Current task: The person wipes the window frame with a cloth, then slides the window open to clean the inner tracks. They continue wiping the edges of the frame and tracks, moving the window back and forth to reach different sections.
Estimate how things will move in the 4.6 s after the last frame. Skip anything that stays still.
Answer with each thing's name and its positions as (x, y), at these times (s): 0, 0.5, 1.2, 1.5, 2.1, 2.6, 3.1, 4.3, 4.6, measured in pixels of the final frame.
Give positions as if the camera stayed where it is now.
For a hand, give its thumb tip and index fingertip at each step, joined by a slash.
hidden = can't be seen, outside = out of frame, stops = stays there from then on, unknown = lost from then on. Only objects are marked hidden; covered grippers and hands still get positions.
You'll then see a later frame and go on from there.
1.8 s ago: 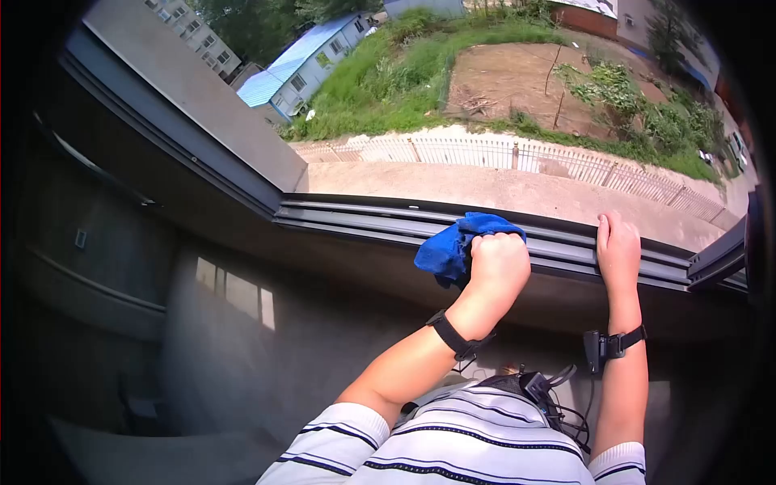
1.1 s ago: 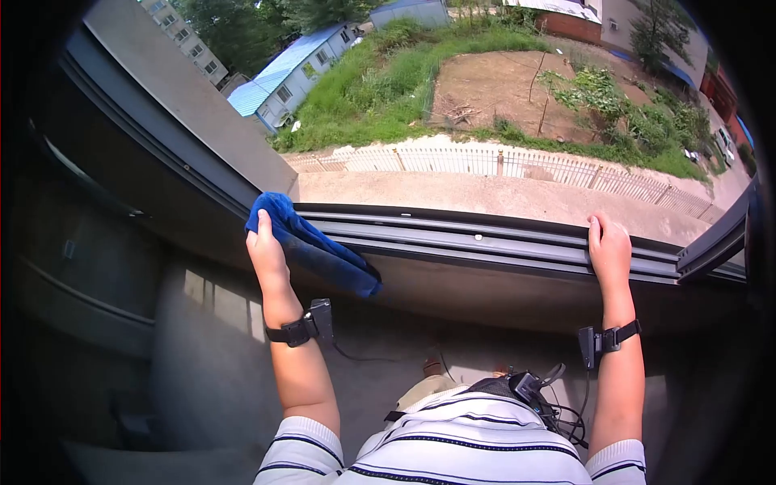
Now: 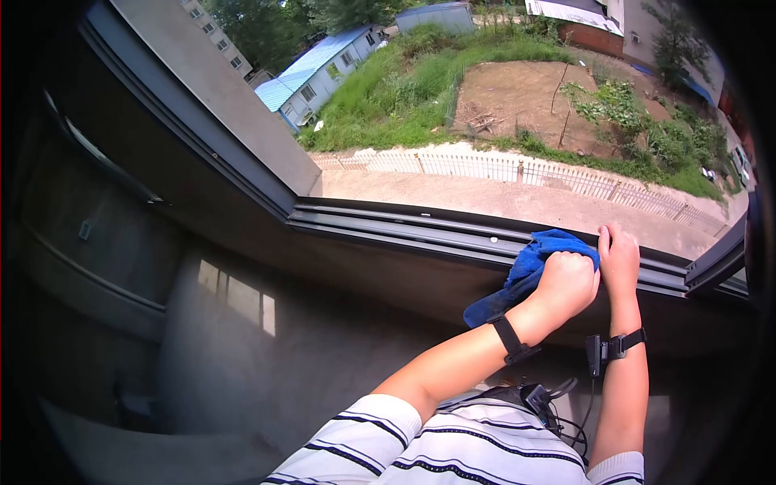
blue cloth: (531, 267) (456, 260) (319, 219) (351, 234) (364, 232) (313, 277) (274, 272) (291, 274) (279, 287)
left hand: (594, 271)/(583, 276) (426, 235)/(435, 227) (336, 226)/(328, 232) (366, 233)/(362, 230) (388, 247)/(381, 244) (294, 272)/(312, 270) (269, 275)/(280, 270) (296, 275)/(296, 274) (275, 292)/(274, 289)
right hand: (605, 229)/(606, 233) (606, 230)/(606, 234) (607, 231)/(608, 232) (608, 231)/(607, 233) (626, 232)/(626, 235) (429, 239)/(419, 223) (294, 216)/(283, 213) (296, 223)/(295, 221) (311, 199)/(307, 191)

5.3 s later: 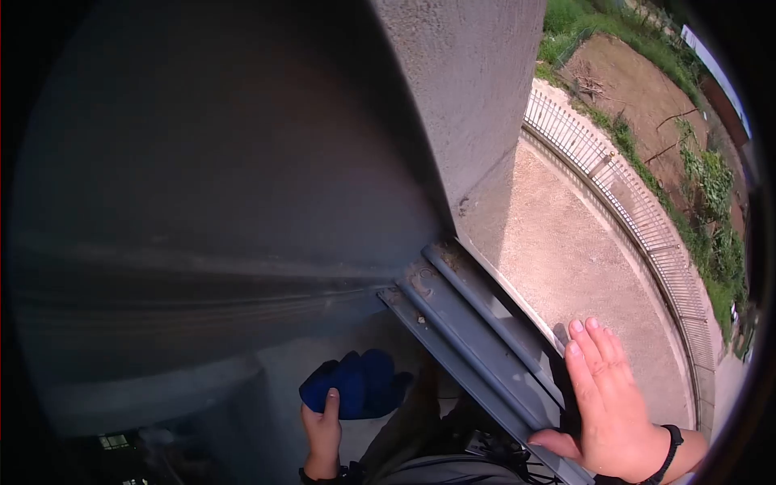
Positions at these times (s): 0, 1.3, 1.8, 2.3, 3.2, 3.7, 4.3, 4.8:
blue cloth: (355, 384) (525, 395) (487, 480) outside (456, 355) (512, 427) (460, 347) (445, 318)
left hand: (334, 391)/(327, 375) (493, 420)/(535, 389) (493, 441)/(548, 399) (406, 421)/(428, 400) (385, 383)/(399, 366) (389, 377)/(406, 361) (375, 370)/(388, 354) (377, 370)/(389, 355)
right hand: (533, 451)/(570, 343) (590, 453)/(654, 424) outside/(504, 466) unknown

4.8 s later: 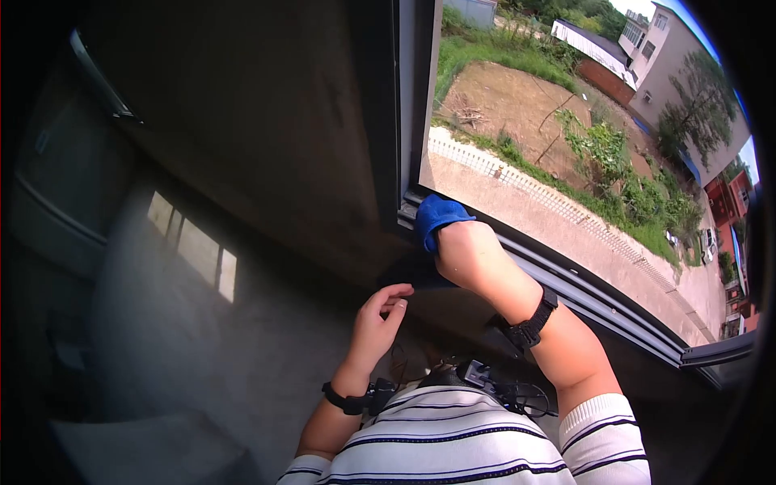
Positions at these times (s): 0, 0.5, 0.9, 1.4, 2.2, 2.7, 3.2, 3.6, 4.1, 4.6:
blue cloth: (436, 227) (503, 272) (569, 301) (524, 293) (573, 287) (484, 250) (408, 215) (414, 223) (519, 287) (577, 289)
left hand: (403, 303)/(407, 288) (406, 308)/(411, 292) (447, 311)/(451, 289) (436, 318)/(440, 299) (523, 338)/(525, 300) (430, 316)/(431, 295) (398, 315)/(398, 298) (410, 312)/(413, 297) (406, 304)/(410, 293) (410, 309)/(416, 297)
right hand: (444, 246)/(442, 242) (525, 263)/(512, 243) (620, 297)/(609, 270) (512, 299)/(507, 283) (599, 283)/(580, 260) (494, 282)/(485, 259) (418, 247)/(404, 226) (430, 250)/(418, 233) (542, 275)/(534, 256) (623, 267)/(608, 246)

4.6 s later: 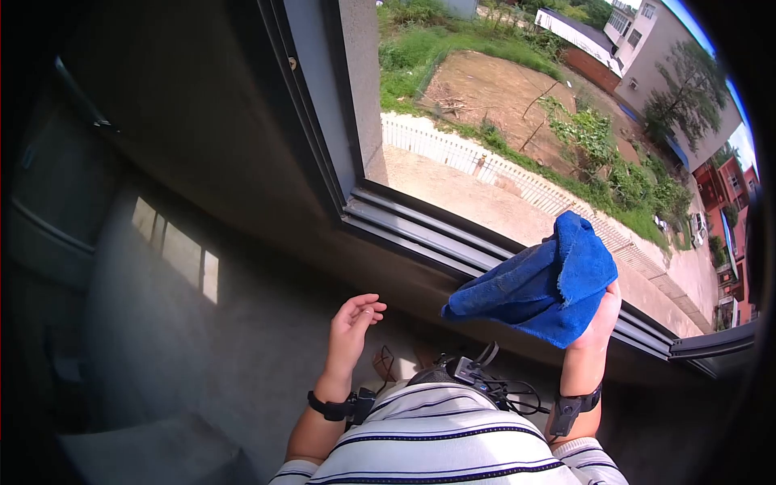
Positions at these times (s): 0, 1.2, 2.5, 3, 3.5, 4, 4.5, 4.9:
blue cloth: (548, 285) (368, 202) (510, 252) (570, 251) (451, 250) (364, 218) (409, 242) (505, 262)
right hand: (601, 260)/(582, 237) (377, 232)/(373, 225) (555, 213)/(525, 194) (623, 256)/(617, 237) (460, 295)/(448, 255) (375, 250)/(363, 225) (432, 274)/(431, 256) (541, 251)/(525, 236)

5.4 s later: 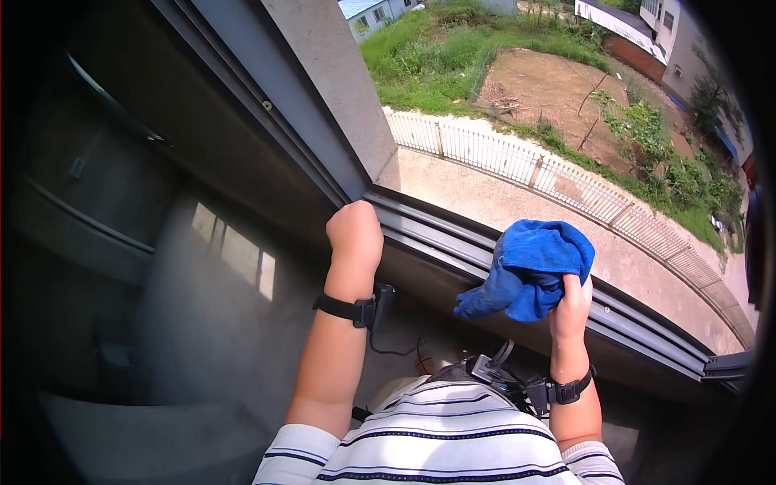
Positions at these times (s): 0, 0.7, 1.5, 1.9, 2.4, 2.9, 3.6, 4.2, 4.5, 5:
blue cloth: (533, 269) (533, 272) (532, 271) (534, 271) (537, 271) (671, 329) (626, 454) outside outside outside
left hand: (370, 217)/(369, 224) (362, 224)/(354, 229) (371, 241)/(375, 227) (368, 238)/(379, 228) (431, 249)/(428, 240) (481, 255)/(482, 246) (459, 261)/(478, 268) (444, 260)/(449, 254) (421, 323)/(424, 315) (522, 378)/(544, 373)
right hand: (569, 262)/(561, 243) (556, 275)/(556, 246) (556, 275)/(553, 247) (553, 274)/(554, 243) (573, 265)/(563, 244) (717, 364)/(719, 329) (648, 483)/(658, 455) outside outside outside

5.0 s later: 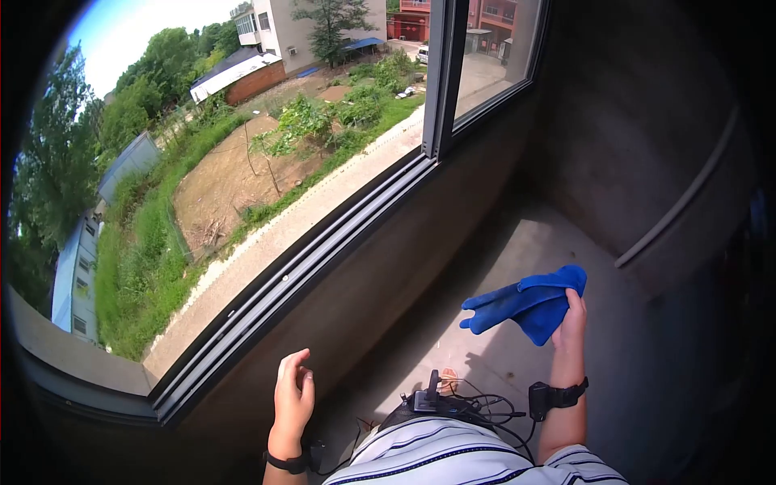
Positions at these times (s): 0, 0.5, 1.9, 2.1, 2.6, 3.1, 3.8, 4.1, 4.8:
blue cloth: (536, 303) (593, 293) (599, 215) (596, 195) (606, 191) (600, 166) (575, 129) stops
dark-framed sliding window sash: (491, 55) (491, 55) (443, 53) (448, 51) (448, 51) (490, 64) (530, 50) stops
dark-framed sliding window sash: hidden hidden (411, 66) (411, 66) (411, 66) (411, 66) (411, 66) (415, 83) (393, 73)
left hand: (307, 372)/(306, 353) (443, 226)/(450, 207) (376, 201)/(366, 205) (434, 198)/(428, 196) (522, 133)/(525, 128) (498, 110)/(499, 109) (526, 72)/(529, 68) (528, 75)/(528, 72) (519, 77)/(521, 73)
right hand: (569, 286)/(563, 275) (610, 284)/(603, 275) (613, 208)/(607, 205) (615, 191)/(608, 187) (617, 186)/(610, 183) (613, 156)/(607, 157) (585, 119)/(579, 122) stops

